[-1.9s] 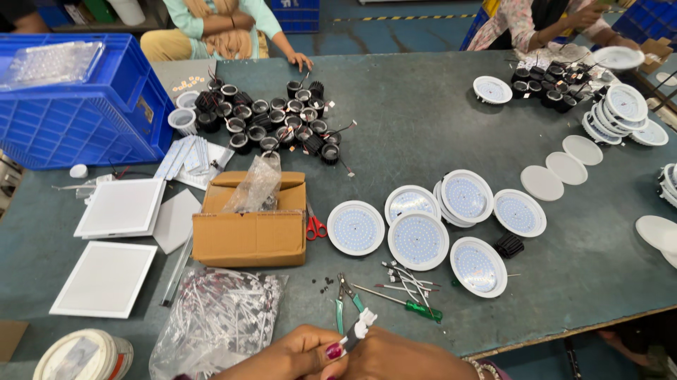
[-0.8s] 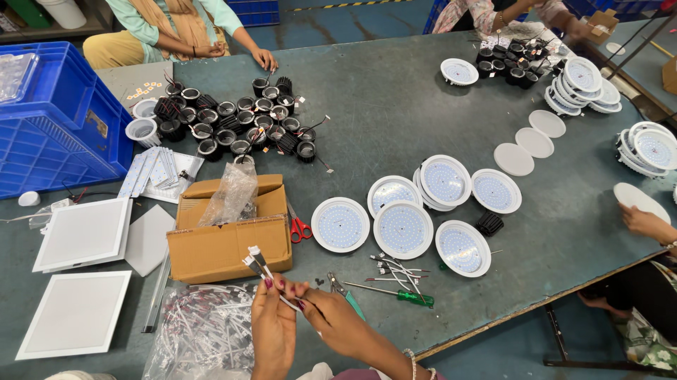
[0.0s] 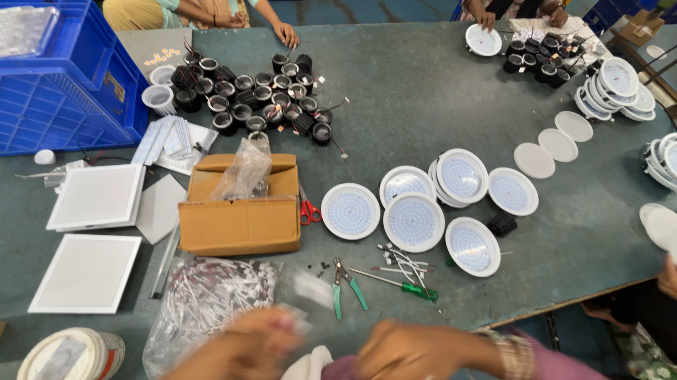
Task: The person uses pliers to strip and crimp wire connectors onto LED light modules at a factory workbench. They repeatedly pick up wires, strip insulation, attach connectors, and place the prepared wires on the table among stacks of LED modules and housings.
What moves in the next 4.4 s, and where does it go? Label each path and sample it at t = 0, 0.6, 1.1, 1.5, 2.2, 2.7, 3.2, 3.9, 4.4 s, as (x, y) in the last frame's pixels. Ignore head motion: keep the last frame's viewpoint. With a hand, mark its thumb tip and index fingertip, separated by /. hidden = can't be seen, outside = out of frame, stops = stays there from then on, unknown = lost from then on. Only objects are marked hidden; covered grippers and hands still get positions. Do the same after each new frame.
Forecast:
pair of white connector wires: (301, 311) (299, 280) (384, 259) hidden hidden hidden hidden hidden hidden
bunch of small black insulation scraps: (318, 269) (318, 269) (318, 269) (345, 263) (319, 278) (288, 315) (228, 363) outside outside
left hand: (257, 337)/(267, 320) (308, 276)/(306, 270) (392, 259)/(389, 252) (339, 281)/(320, 259) (309, 277)/(308, 264) (282, 295)/(286, 291) (242, 310)/(246, 317) (115, 357)/(124, 361) outside
right hand: (379, 370)/(393, 363) (363, 284)/(358, 287) (420, 288)/(414, 291) (372, 269)/(368, 268) (314, 278)/(307, 272) (307, 285)/(305, 280) (266, 319)/(258, 315) (138, 323)/(126, 319) outside

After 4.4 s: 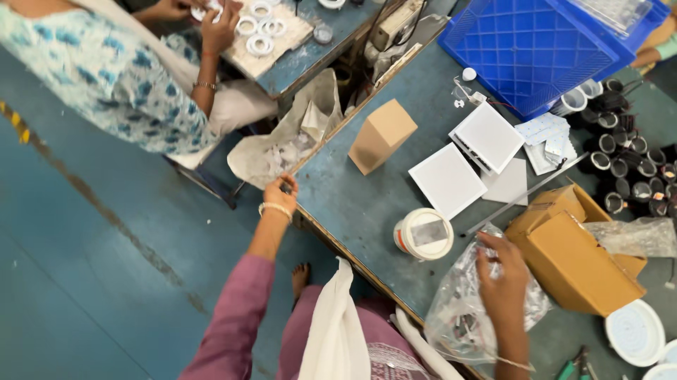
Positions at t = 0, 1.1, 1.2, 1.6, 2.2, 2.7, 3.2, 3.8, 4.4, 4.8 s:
left hand: (282, 167)/(288, 167) outside outside outside outside outside outside outside outside outside
right hand: (479, 251)/(483, 235) outside outside outside outside outside outside outside outside outside

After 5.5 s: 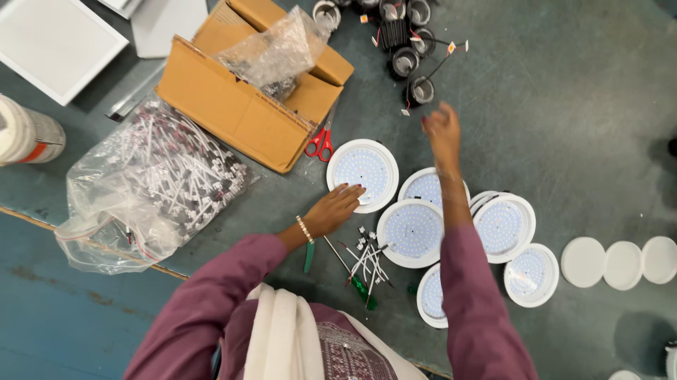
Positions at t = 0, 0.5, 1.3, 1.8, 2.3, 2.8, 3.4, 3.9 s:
round white LED module: (363, 175) (375, 194) (340, 284) (340, 289) (344, 278) stops
green-handled screwdriver: (352, 275) (352, 275) (392, 351) (377, 332) (374, 317) (382, 319) stops
left hand: (349, 216)/(357, 201) (371, 215)/(366, 200) (324, 275)/(325, 256) (339, 268)/(325, 260) (348, 253)/(329, 251) (340, 256)/(325, 254) (342, 258)/(326, 256) (342, 261)/(327, 260)
right hand: (427, 117)/(437, 105) (364, 314)/(367, 303) (390, 357)/(387, 362) (379, 336)/(378, 342) (379, 320)/(377, 326) (380, 319)/(381, 327) (379, 317)/(384, 324) (370, 309)/(386, 323)

